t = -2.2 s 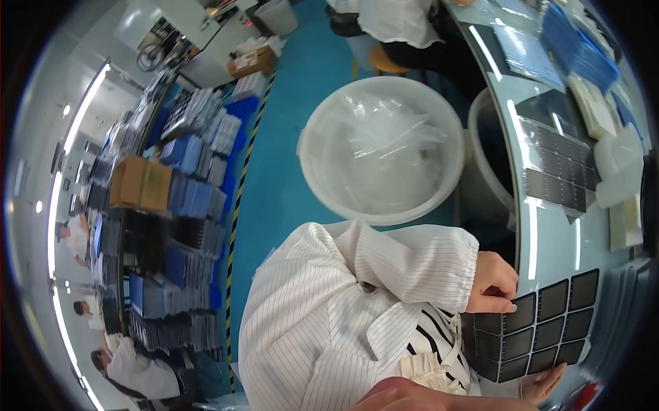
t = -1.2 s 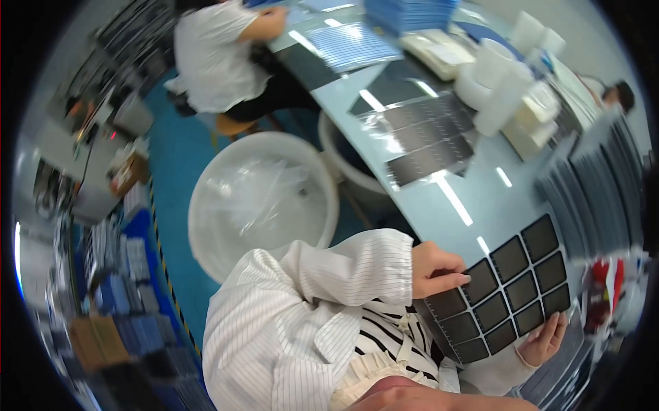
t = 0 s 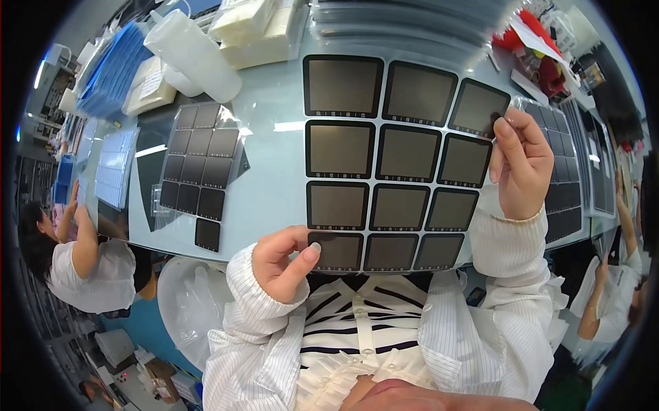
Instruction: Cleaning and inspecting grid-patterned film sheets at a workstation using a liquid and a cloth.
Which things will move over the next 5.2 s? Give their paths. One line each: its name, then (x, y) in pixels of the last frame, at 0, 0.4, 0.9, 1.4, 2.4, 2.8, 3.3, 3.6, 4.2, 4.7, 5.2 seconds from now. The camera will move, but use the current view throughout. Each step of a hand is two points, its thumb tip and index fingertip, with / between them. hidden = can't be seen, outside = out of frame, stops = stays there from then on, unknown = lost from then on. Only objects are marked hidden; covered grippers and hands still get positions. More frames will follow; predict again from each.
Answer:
clear film sheet with full grid of black panels: (399, 207) (399, 208) (384, 214) (370, 172) (413, 183) (431, 159) (431, 145) (416, 135) (378, 141) (372, 177) (371, 200)
smudged black film panel: (408, 153) (406, 150) (382, 150) (374, 85) (423, 109) (448, 97) (425, 91) (411, 87) (382, 81) (374, 137) (374, 158)
left hand: (311, 248)/(318, 246) (307, 248)/(312, 246) (282, 246)/(285, 247) (238, 244)/(249, 228) (311, 264)/(305, 273) (307, 251)/(322, 231) (297, 247)/(280, 186) (280, 243)/(266, 185) (259, 239)/(251, 192) (283, 258)/(284, 223) (287, 282)/(286, 243)
right hand: (503, 125)/(496, 111) (509, 125)/(503, 110) (514, 132)/(506, 112) (534, 83)/(523, 73) (542, 96)/(535, 88) (562, 87)/(552, 79) (565, 62)/(550, 57) (558, 49)/(547, 42) (488, 49)/(478, 54) (443, 108)/(438, 104) (443, 122)/(437, 113)

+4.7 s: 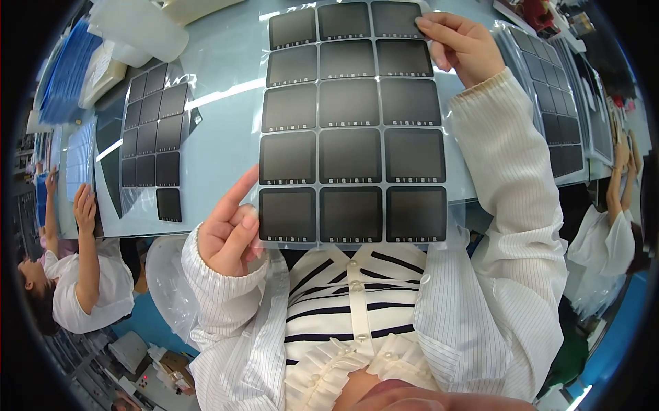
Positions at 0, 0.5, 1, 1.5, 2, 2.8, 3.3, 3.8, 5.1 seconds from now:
clear film sheet with full grid of black panels: (349, 103) (351, 130) (335, 160) (339, 167) (338, 170) (334, 126) stops
translucent squeeze bottle: (142, 25) (142, 25) (142, 25) (142, 25) (142, 25) (142, 25) (138, 18) outside (222, 29)
white wiping cloth: hidden hidden (408, 10) (408, 10) (408, 10) (408, 10) (404, 13) (369, 16) (352, 24)
smudged black film panel: (346, 60) (348, 83) (332, 111) (335, 117) (336, 120) (329, 84) stops
left hand: (251, 217)/(250, 175) (262, 246)/(256, 199) (263, 274)/(250, 216) (269, 282)/(253, 219) (274, 285)/(264, 235) (169, 208)/(147, 149) (168, 5)/(123, 13) (170, 12)/outside (223, 51)/outside
right hand: (426, 24)/(419, 23) (428, 38)/(419, 32) (410, 59)/(402, 44) (416, 64)/(406, 46) (418, 65)/(408, 48) (403, 36)/(414, 16) (399, 15)/outside (385, 8)/(375, 12) (380, 12)/(354, 21)

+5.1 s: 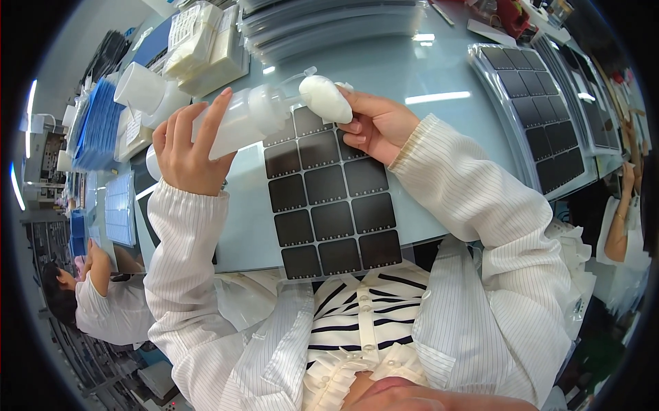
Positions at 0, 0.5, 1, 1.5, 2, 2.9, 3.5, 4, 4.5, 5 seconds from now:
translucent squeeze bottle: (227, 121) (174, 91) (160, 96) stops
white wiping cloth: (325, 99) (325, 90) (336, 83) (335, 116) (322, 158) (352, 100) (353, 97) (347, 148) (288, 209) (287, 212)
left hand: (233, 133)/(230, 91) (198, 89)/(163, 77) (170, 80)/(142, 87) (172, 124)/(146, 114) (264, 224)/(267, 194) (266, 221)/(267, 189) (266, 221)/(266, 189) (266, 223)/(267, 190) (264, 222)/(247, 181) (230, 213)/(214, 187)
right hand: (342, 86)/(325, 97) (341, 81)/(324, 88) (351, 75)/(339, 80) (339, 116)/(332, 103) (344, 155)/(328, 144) (344, 130)/(342, 115) (346, 124)/(346, 106) (354, 160)/(354, 142) (302, 195)/(298, 181) (297, 206)/(288, 194)

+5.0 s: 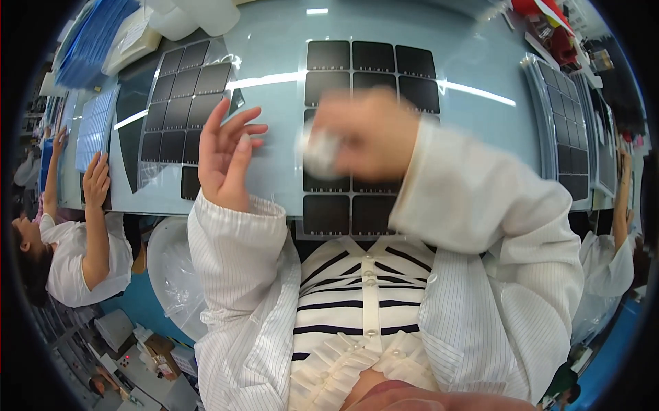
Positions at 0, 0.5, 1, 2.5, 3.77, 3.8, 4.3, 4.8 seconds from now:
white wiping cloth: (321, 151) (411, 70) (350, 101) (455, 152) (413, 76) (389, 99) (372, 105) (312, 44)
smudged black film panel: (375, 83) (375, 83) hidden (384, 93) (380, 90) stops
left hand: (246, 138)/(231, 102) (228, 229)/(251, 204) (326, 238)/(329, 218) (354, 238)/(359, 234) (286, 143)/(304, 105) (286, 143)/(305, 105) unknown
right hand: (337, 146)/(332, 129) (397, 87)/(400, 71) (349, 117)/(355, 97) (452, 161)/(452, 143) (416, 84)/(422, 67) (401, 108)/(406, 88) (385, 115)/(385, 95) (321, 54)/(325, 40)

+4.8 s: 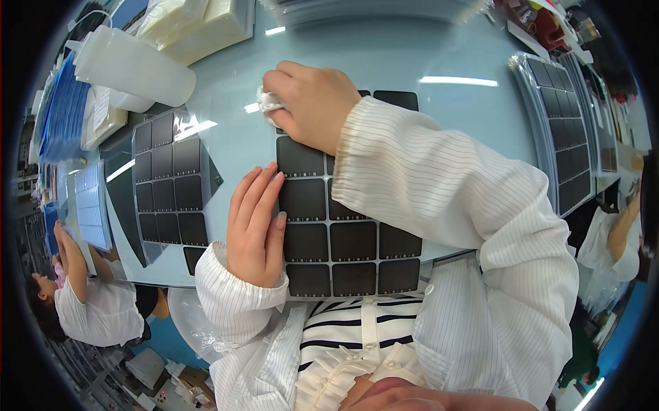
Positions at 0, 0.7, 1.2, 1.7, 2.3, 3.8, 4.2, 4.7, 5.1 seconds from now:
clear film sheet with full grid of black panels: (350, 199) (350, 199) (350, 199) (350, 199) (345, 200) (337, 265) (338, 274) (355, 212) (359, 171)
white wiping cloth: (270, 104) (467, 80) (468, 88) stops
smudged black film panel: (347, 158) (347, 158) (347, 158) (347, 158) (338, 160) (312, 233) (308, 251) (163, 234) (139, 295)
left hand: (274, 218)/(280, 179) (277, 219)/(283, 181) (275, 216)/(281, 179) (274, 216)/(280, 179) (265, 216)/(270, 185) (342, 240)/(298, 186) (310, 251)/(297, 242) (160, 253)/(170, 250) (140, 306)/(148, 303)
right hand: (282, 114)/(282, 97) (469, 91)/(478, 73) (473, 177)/(451, 154) (466, 165)/(449, 146) (405, 147)/(405, 143) (370, 247)/(344, 196) (363, 268)/(339, 220) (401, 170)/(386, 126) (404, 130)/(408, 84)

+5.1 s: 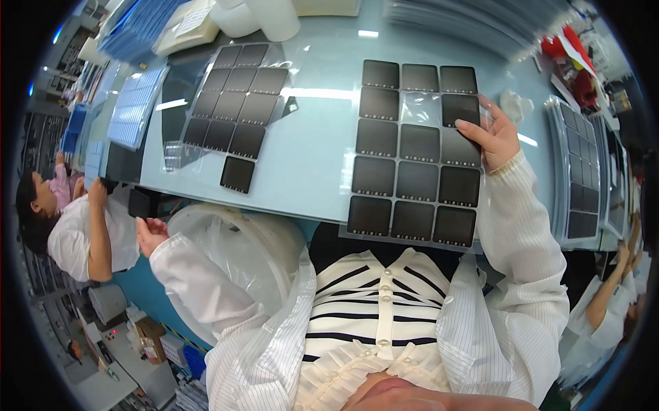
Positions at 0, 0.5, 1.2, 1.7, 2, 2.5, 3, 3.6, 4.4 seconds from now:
clear film sheet with partial grid of black panels: (232, 105) (232, 105) (232, 105) (241, 111) (248, 111) (249, 110) (248, 110) (253, 114) (259, 108)
black film panel: (238, 174) (238, 174) (238, 174) (251, 166) (259, 158) (261, 161) (258, 155) (275, 133) (420, 119)
left hand: (138, 216)/(148, 217) (194, 177)/(202, 176) (191, 173)/(169, 168) (196, 167)/(173, 158) (213, 169)/(185, 168) (249, 177)/(268, 163) (264, 167)/(271, 172) (274, 173)/(279, 178) (273, 201)/(264, 165)
right hand: (462, 124)/(470, 95) (461, 125)/(475, 96) (500, 132)/(520, 82) (366, 196)/(356, 154) (287, 185)/(284, 160) (300, 180)/(284, 163) (284, 167)/(288, 158) (284, 118)/(296, 116) (438, 130)/(446, 123)

